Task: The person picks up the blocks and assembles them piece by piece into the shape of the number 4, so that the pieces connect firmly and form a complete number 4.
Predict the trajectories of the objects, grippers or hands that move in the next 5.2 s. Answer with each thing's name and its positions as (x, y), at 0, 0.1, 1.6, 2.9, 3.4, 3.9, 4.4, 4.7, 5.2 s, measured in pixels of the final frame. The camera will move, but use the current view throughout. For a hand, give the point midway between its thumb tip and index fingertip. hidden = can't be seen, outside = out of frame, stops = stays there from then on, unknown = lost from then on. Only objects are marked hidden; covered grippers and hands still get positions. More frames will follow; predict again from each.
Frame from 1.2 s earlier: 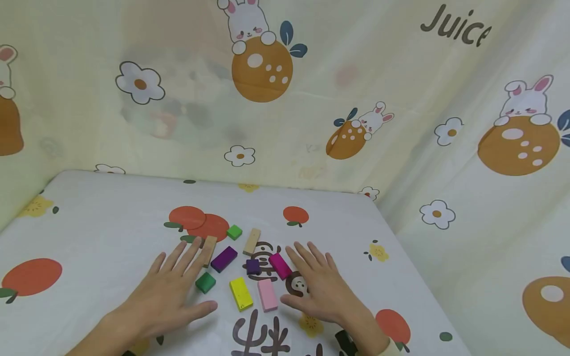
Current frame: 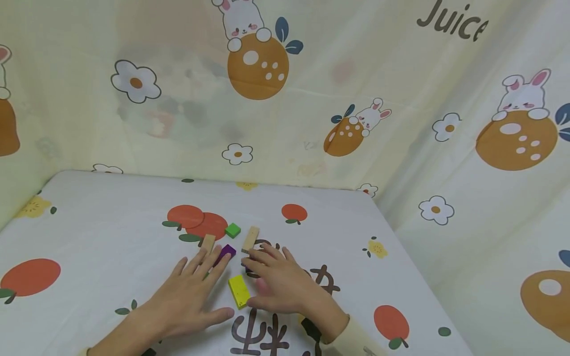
yellow rectangular block: (239, 291) (239, 291) (244, 306) (242, 333) (242, 336) stops
right hand: (255, 277) (253, 279) (251, 304) (247, 332) (247, 336) (245, 336) (263, 302) (271, 291) (273, 289)

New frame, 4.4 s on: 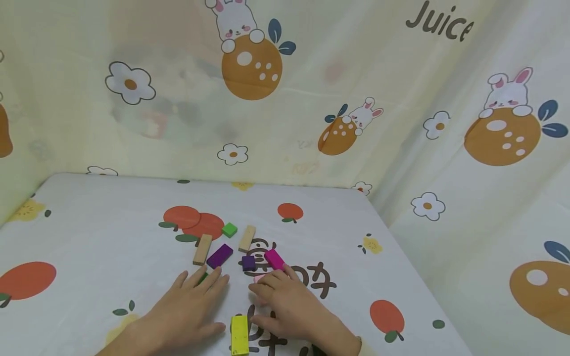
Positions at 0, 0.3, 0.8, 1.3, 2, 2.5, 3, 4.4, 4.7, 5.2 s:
light pink rectangular block: (259, 281) (259, 281) (262, 290) (262, 290) (254, 290) (240, 292) (236, 300) (235, 303) stops
left hand: (240, 299) (243, 313) (257, 344) (258, 354) stops
right hand: (260, 299) (268, 289) (270, 287) (271, 287) (262, 287) (248, 291) (242, 298) stops

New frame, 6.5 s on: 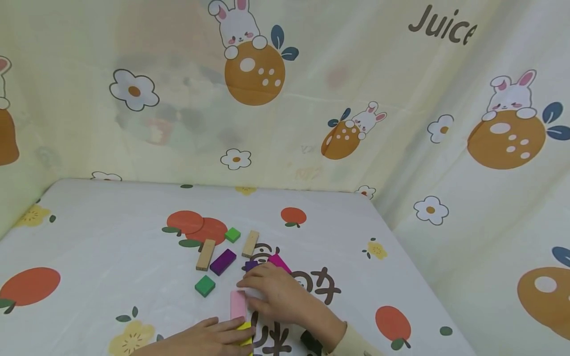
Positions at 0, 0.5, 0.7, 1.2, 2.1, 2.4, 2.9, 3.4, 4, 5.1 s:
small dark purple square block: (251, 265) (252, 270) (251, 269) (250, 270) (238, 280) stops
left hand: outside outside outside outside outside outside outside outside outside (251, 329)
right hand: (253, 290) (259, 268) (258, 265) (260, 265) (247, 276) (247, 279) (247, 280) (247, 282) (248, 281) (268, 314)

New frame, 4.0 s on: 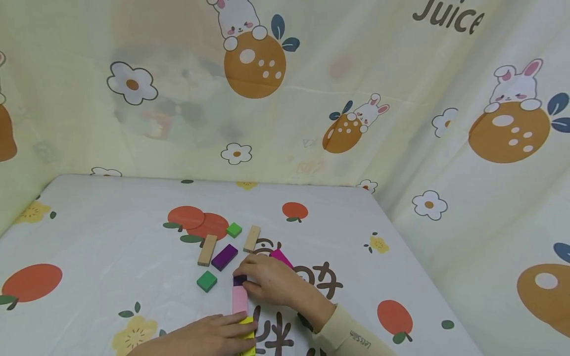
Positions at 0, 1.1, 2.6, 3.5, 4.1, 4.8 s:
left hand: outside (253, 324) (252, 322) (262, 309) (260, 312) unknown
right hand: (250, 277) (270, 309) (259, 335) (276, 262) (280, 257) (277, 256)

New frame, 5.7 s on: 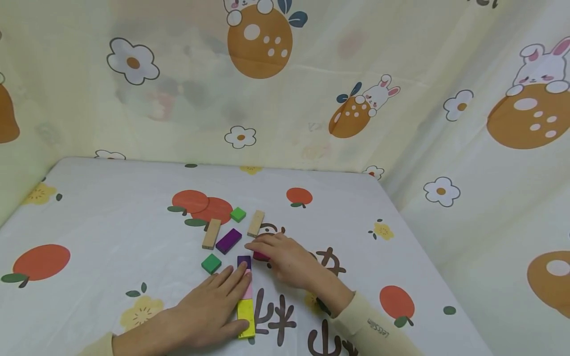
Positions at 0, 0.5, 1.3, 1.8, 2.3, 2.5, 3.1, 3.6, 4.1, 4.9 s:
right hand: (268, 250) (265, 255) (266, 261) (264, 262) (258, 285) (253, 296) stops

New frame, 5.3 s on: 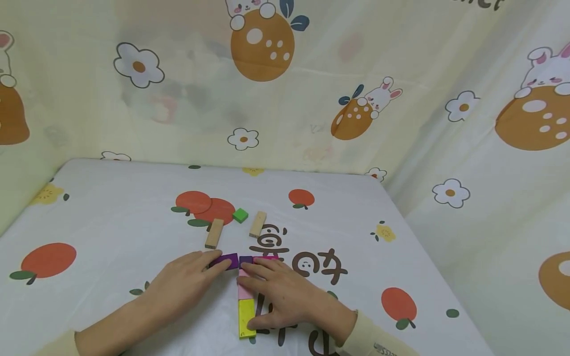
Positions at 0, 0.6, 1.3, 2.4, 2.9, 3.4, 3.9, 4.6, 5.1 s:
purple rectangular block: (226, 261) (225, 275) (228, 261) (230, 265) (231, 264) (232, 263) stops
dark green square block: (215, 262) (213, 260) (219, 247) stops
left hand: (232, 268) (230, 281) (233, 265) (233, 265) (234, 266) (236, 265) (253, 278) (259, 289) (258, 289)

